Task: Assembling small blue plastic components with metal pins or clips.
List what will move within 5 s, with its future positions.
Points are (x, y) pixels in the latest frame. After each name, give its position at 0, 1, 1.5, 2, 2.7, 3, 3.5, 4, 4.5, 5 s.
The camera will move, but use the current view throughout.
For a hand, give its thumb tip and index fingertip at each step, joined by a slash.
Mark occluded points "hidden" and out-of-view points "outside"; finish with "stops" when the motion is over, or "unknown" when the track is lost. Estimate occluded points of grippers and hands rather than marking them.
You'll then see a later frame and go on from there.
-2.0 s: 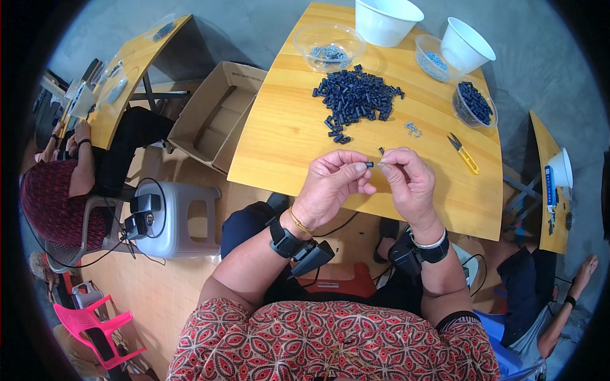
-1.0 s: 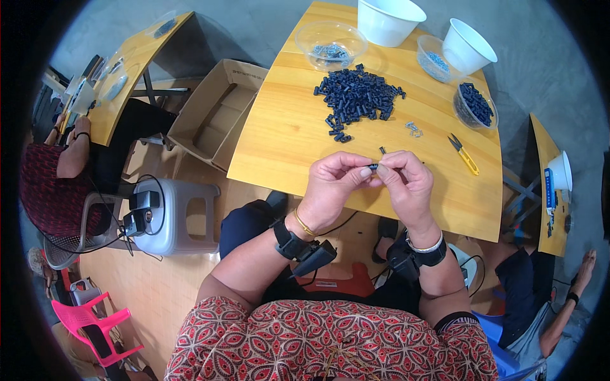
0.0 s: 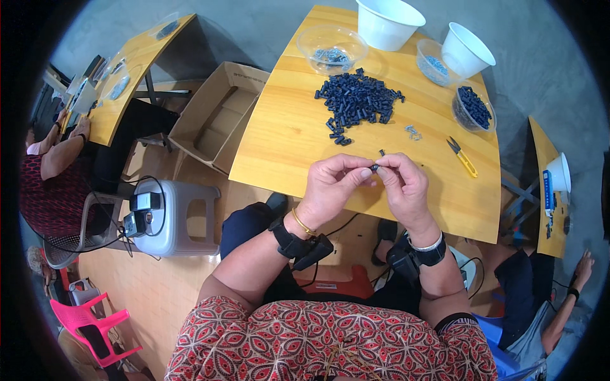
dark blue plastic sleeve: (374, 169) (365, 160) (366, 162) (367, 165) (369, 171) (370, 172) (370, 169) (373, 177) (383, 186) hidden
small dark blue plastic plug: (382, 152) (385, 159) (386, 163) (381, 168) (377, 171) (376, 170) (375, 170) hidden hidden hidden
left hand: (365, 173)/(368, 164) (356, 162)/(362, 158) (358, 166)/(364, 159) (358, 168)/(365, 163) (361, 173)/(367, 168) (364, 175)/(369, 172) (361, 171)/(366, 166) (374, 181)/(376, 174) (376, 190)/(379, 187) (371, 193)/(371, 197)
right hand: (380, 169)/(380, 166) (384, 155)/(388, 151) (392, 161)/(391, 160) (390, 164)/(389, 168) (382, 167)/(386, 172) (375, 172)/(379, 176) (378, 173)/(377, 168) (381, 182)/(382, 180) (398, 161)/(395, 156) (385, 170)/(382, 169)

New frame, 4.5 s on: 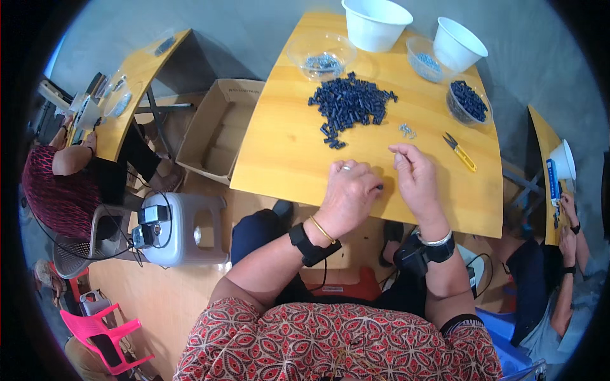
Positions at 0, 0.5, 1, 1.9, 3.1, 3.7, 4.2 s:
dark blue plastic sleeve: (379, 187) hidden hidden (365, 165) (365, 167) hidden hidden
left hand: (373, 191)/(376, 188) (368, 195)/(369, 198) (368, 197)/(368, 197) (356, 168)/(366, 166) (352, 167)/(359, 172) (365, 184)/(369, 185) (385, 228)/(382, 225)
right hand: (392, 161)/(389, 156) (381, 170)/(378, 170) (382, 169)/(379, 170) (374, 171)/(375, 164) (375, 168)/(374, 164) (472, 119)/(473, 113) (376, 148)/(374, 142)

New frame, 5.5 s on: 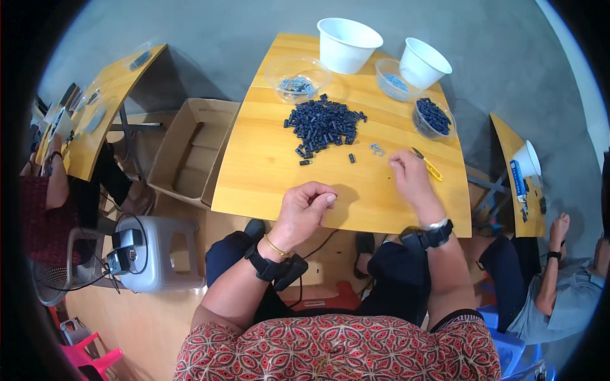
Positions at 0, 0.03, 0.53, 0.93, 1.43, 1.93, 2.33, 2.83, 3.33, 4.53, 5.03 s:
dark blue plastic sleeve: hidden hidden (339, 196) (331, 188) (329, 185) (329, 185) (330, 184) (328, 183) (323, 181) (330, 184) (336, 183)
small metal clip: hidden hidden hidden (342, 160) hidden hidden hidden hidden (346, 169) (343, 179) (339, 183)
left hand: (330, 198)/(334, 198) (330, 198)/(334, 197) (336, 199)/(338, 200) (328, 191)/(331, 192) (325, 186)/(330, 185) (325, 188)/(331, 185) (326, 187)/(330, 184) (322, 183)/(329, 182) (315, 181)/(325, 178) (323, 185)/(333, 182) (327, 186)/(334, 181)
right hand: (389, 167)/(390, 163) (394, 163)/(394, 160) (386, 157)/(386, 154) (367, 173)/(366, 167) (343, 154)/(341, 151) (324, 155)/(321, 152) (335, 158)/(334, 156) (340, 160)/(338, 156) (346, 172)/(346, 168) (346, 183)/(344, 178) (342, 184)/(339, 180)

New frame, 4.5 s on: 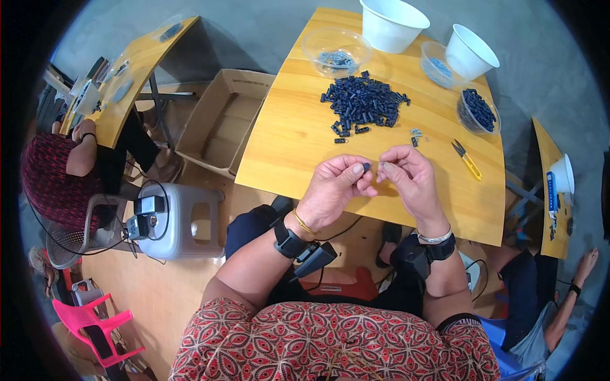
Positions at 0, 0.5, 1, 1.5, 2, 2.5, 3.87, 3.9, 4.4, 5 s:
dark blue plastic sleeve: (366, 167) (372, 167) (361, 164) (370, 170) (375, 174) stops
left hand: (358, 168)/(369, 165) (362, 169)/(371, 164) (361, 172)/(368, 163) (370, 180)/(372, 170) (372, 183)/(374, 176) (373, 184)/(375, 180) (368, 178)/(372, 176) stops
right hand: (383, 168)/(382, 162) (379, 168)/(376, 164) (371, 174)/(372, 172) (385, 171)/(383, 167) (385, 174)/(384, 171) (383, 178)/(381, 176) (367, 199)/(371, 163) (370, 196)/(374, 162) (417, 149)/(421, 146) (406, 141)/(408, 138)

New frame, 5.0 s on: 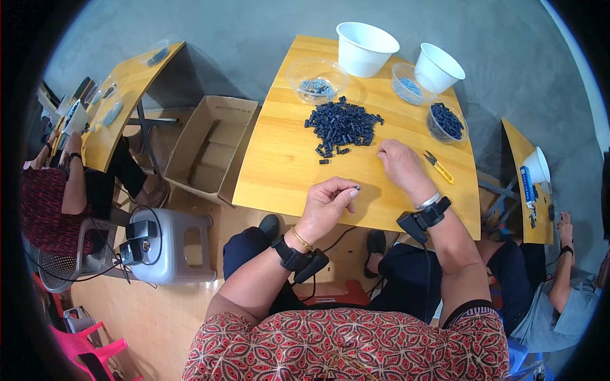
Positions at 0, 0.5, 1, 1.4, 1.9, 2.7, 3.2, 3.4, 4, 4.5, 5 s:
dark blue plastic sleeve: (356, 189) (352, 182) (358, 188) (360, 192) (338, 185) (346, 190) (351, 194) (353, 195) (382, 279) stops
small dark blue plastic plug: hidden hidden (379, 167) (381, 157) (384, 145) stops
small dark blue plastic plug: hidden hidden hidden hidden (340, 165) (370, 181) (388, 192) (399, 204) (406, 294) (396, 286) (396, 281)
left hand: (353, 194)/(356, 191) (348, 187)/(355, 184) (355, 193)/(361, 189) (355, 197)/(357, 192) (332, 189)/(335, 183) (353, 207)/(357, 202) (348, 200)/(352, 196) (349, 201)/(353, 196) (373, 288)/(379, 279) (373, 288)/(380, 279) (377, 285)/(383, 276)
right hand: (382, 156)/(384, 154) (387, 166)/(383, 159) (383, 167)/(377, 162) (366, 155)/(361, 148) (345, 160)/(344, 158) (343, 153)/(343, 151) (390, 196)/(389, 191) (402, 208)/(400, 204) (414, 297)/(409, 291) (401, 288)/(398, 285) (400, 283)/(400, 280)

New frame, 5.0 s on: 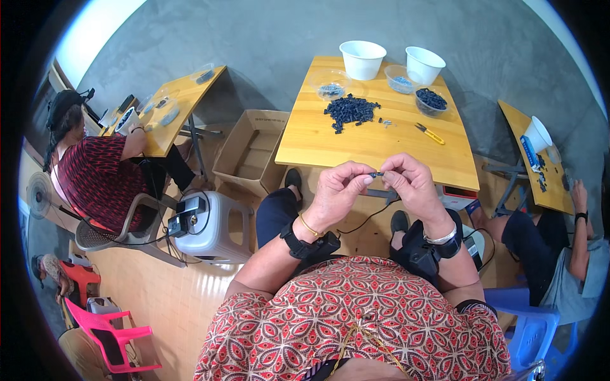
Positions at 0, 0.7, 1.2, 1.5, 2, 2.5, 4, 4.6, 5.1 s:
right hand: (383, 177)/(383, 174) (381, 181)/(380, 180) (386, 187)/(385, 188) (384, 179)/(383, 177) (388, 176)/(387, 173) (383, 182)/(385, 181) (384, 179)/(380, 178) (382, 184)/(385, 184) (381, 179)/(381, 181)

